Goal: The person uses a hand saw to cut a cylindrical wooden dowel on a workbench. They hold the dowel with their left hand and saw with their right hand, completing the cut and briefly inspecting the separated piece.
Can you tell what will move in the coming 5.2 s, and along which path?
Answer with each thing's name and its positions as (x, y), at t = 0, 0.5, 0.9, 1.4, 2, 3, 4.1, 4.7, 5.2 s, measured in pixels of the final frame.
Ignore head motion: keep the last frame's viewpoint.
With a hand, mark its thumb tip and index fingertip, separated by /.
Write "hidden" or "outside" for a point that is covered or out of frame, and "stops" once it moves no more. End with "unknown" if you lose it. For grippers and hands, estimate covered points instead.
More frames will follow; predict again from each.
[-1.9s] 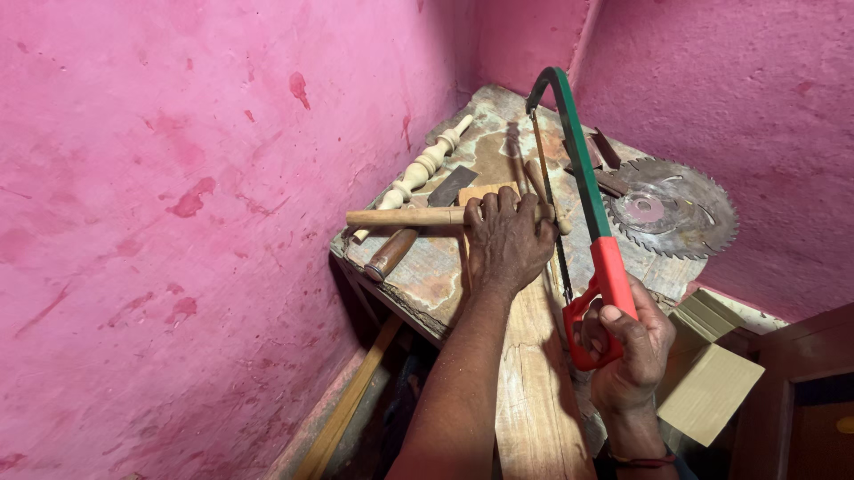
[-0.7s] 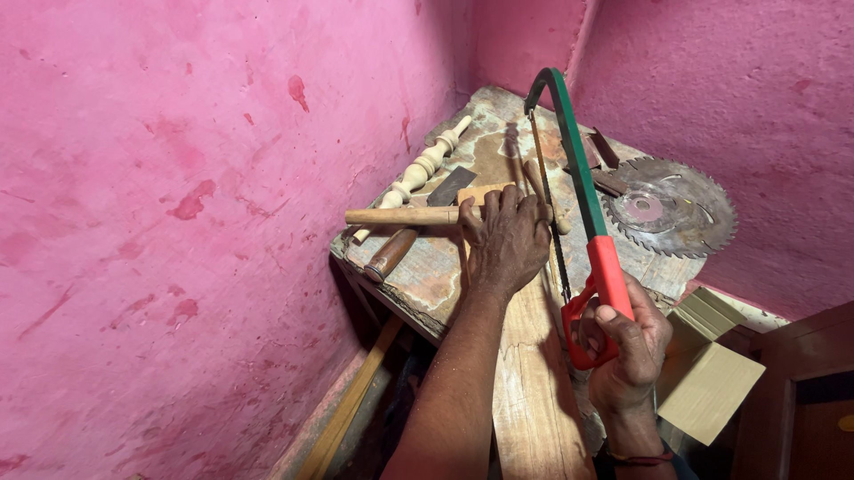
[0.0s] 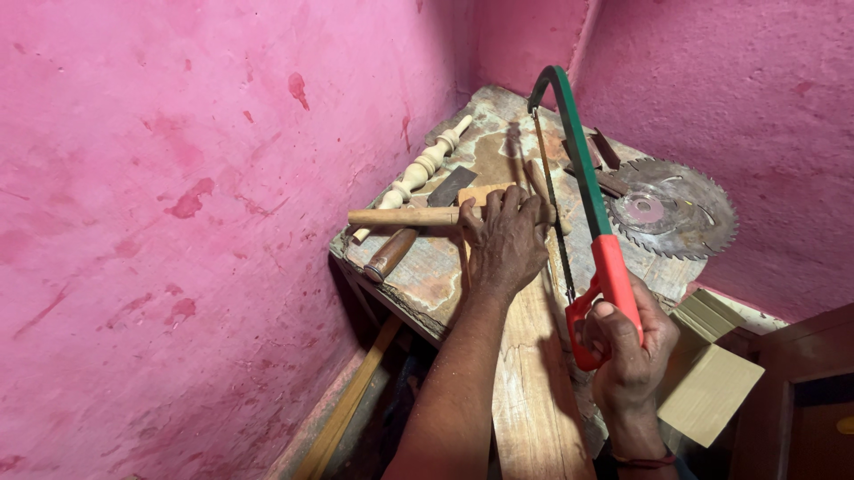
left hand: (533, 239)/(535, 205) (542, 230)/(538, 209) (537, 228)/(536, 208) (542, 225)/(535, 206) (545, 228)/(539, 205) (542, 220)/(536, 202) (545, 220)/(537, 200) (545, 225)/(539, 207) (550, 221)/(542, 201)
right hand: (607, 307)/(603, 263) (607, 312)/(606, 264) (603, 312)/(605, 266) (620, 316)/(614, 276) (633, 301)/(617, 268) (632, 308)/(612, 277) (626, 275)/(608, 254) (617, 274)/(600, 254) (645, 296)/(619, 276)

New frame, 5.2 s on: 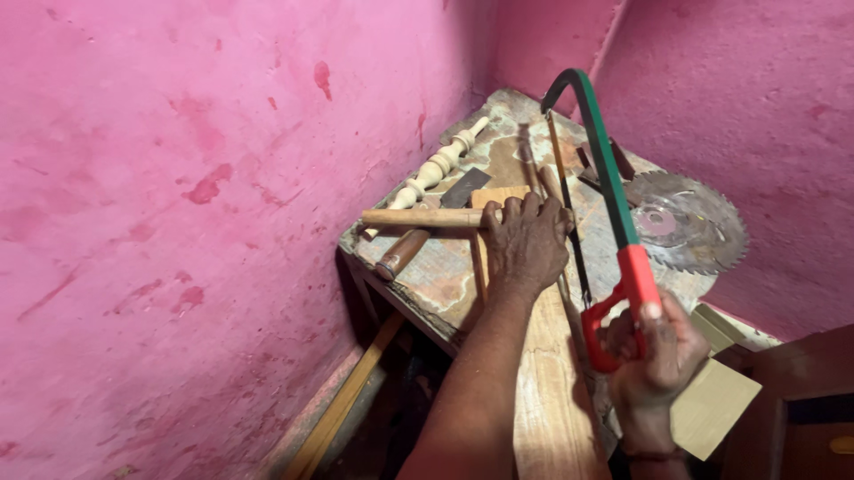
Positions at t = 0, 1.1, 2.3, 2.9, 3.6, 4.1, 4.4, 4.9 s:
green hacksaw with red handle: (622, 220) (619, 238) (616, 207) (608, 194) (613, 200) (610, 198) stops
right hand: (657, 306)/(630, 285) (649, 329)/(628, 304) (643, 284)/(619, 276) (631, 271)/(610, 267) (635, 280)/(617, 267) (632, 278)/(612, 258) (631, 277)/(611, 254) (624, 279)/(605, 252)

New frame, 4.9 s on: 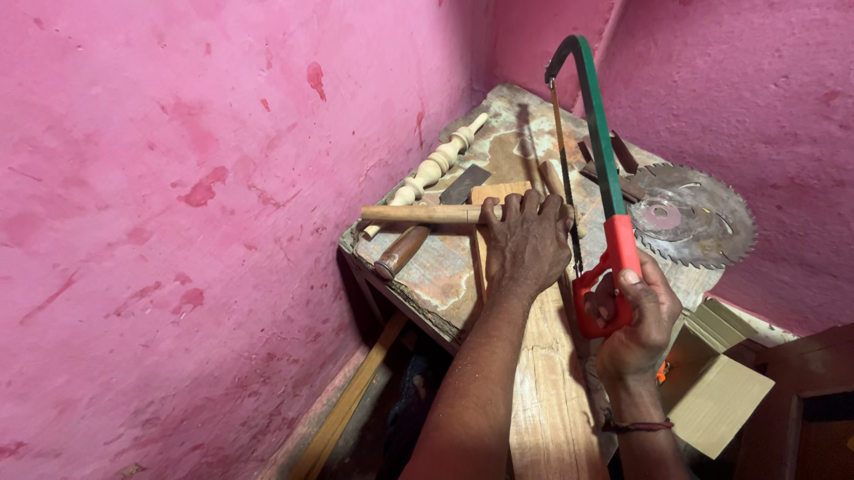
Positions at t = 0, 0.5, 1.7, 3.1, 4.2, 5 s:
green hacksaw with red handle: (610, 191) (610, 188) (614, 202) (626, 210) (616, 213) (625, 223)
right hand: (629, 276)/(609, 248) (630, 278)/(606, 243) (640, 285)/(614, 256) (659, 297)/(627, 281) (646, 301)/(619, 269) (650, 313)/(628, 279)

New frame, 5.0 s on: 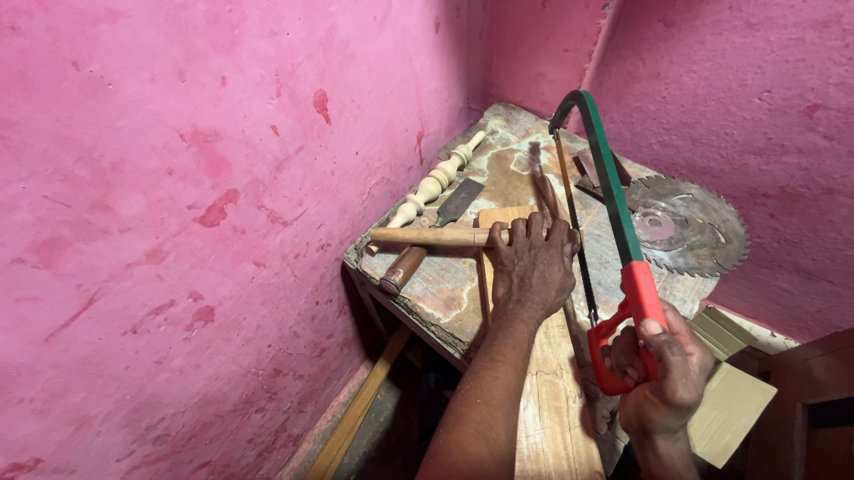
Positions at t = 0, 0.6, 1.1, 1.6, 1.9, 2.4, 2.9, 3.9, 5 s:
green hacksaw with red handle: (626, 237) (614, 209) (616, 199) (621, 230) (624, 206) (620, 198) (619, 231) (617, 207) (620, 201)
right hand: (653, 325)/(630, 291) (635, 286)/(614, 264) (638, 279)/(615, 258) (652, 317)/(630, 286) (647, 285)/(625, 275) (642, 279)/(616, 266) (651, 317)/(625, 285) (637, 287)/(617, 268) (643, 282)/(616, 274)

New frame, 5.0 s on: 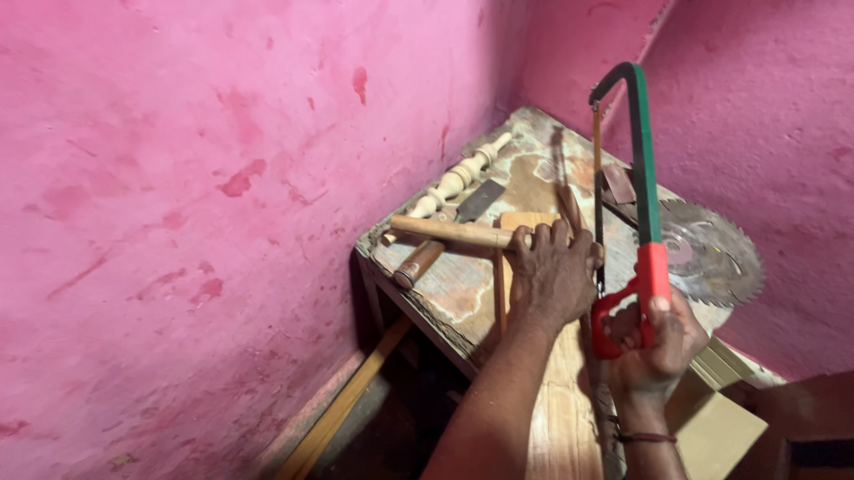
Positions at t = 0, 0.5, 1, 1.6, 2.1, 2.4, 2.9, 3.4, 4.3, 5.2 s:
green hacksaw with red handle: (649, 216) (647, 242) (650, 257) (649, 250) (653, 229) (655, 232) (649, 255) (645, 257) (654, 218) (651, 235)
left hand: (587, 271)/(583, 243) (578, 267)/(582, 242) (585, 260)/(584, 239) (584, 257)/(583, 231) (585, 266)/(587, 240) (584, 275)/(591, 246) (585, 257)/(584, 239) (579, 256)/(578, 236) (594, 266)/(589, 240) (583, 265)/(586, 240)
right hand: (663, 299)/(634, 288) (664, 330)/(637, 309) (670, 347)/(640, 320) (668, 343)/(643, 313) (675, 313)/(644, 298) (674, 321)/(649, 303) (668, 344)/(642, 313) (664, 345)/(641, 315) (667, 302)/(648, 283) (668, 325)/(646, 298)

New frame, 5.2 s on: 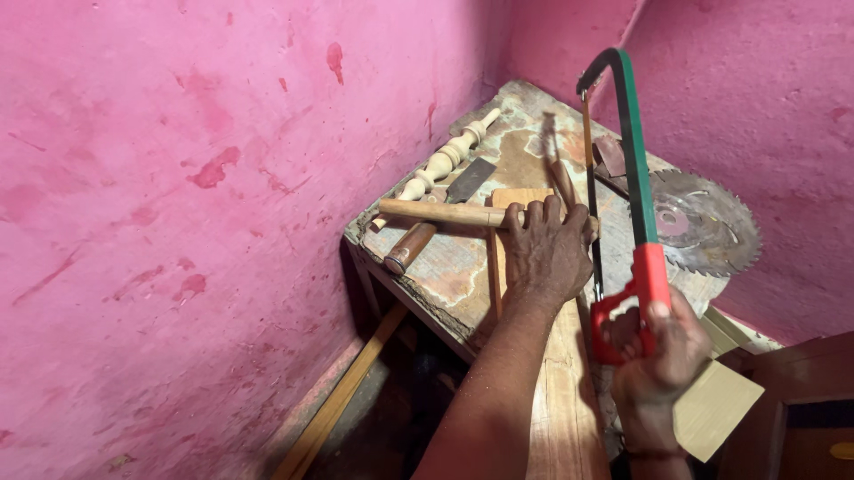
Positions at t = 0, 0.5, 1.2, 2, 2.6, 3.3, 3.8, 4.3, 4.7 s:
green hacksaw with red handle: (642, 216) (639, 228) (639, 229) (639, 236) (646, 232) (645, 199) (644, 199) (639, 204) (643, 216)
right hand: (659, 308)/(637, 281) (661, 316)/(637, 290) (665, 320)/(637, 286) (662, 330)/(638, 294) (670, 326)/(641, 292) (665, 282)/(637, 281) (663, 281)/(637, 263) (660, 285)/(635, 283) (664, 306)/(638, 277)

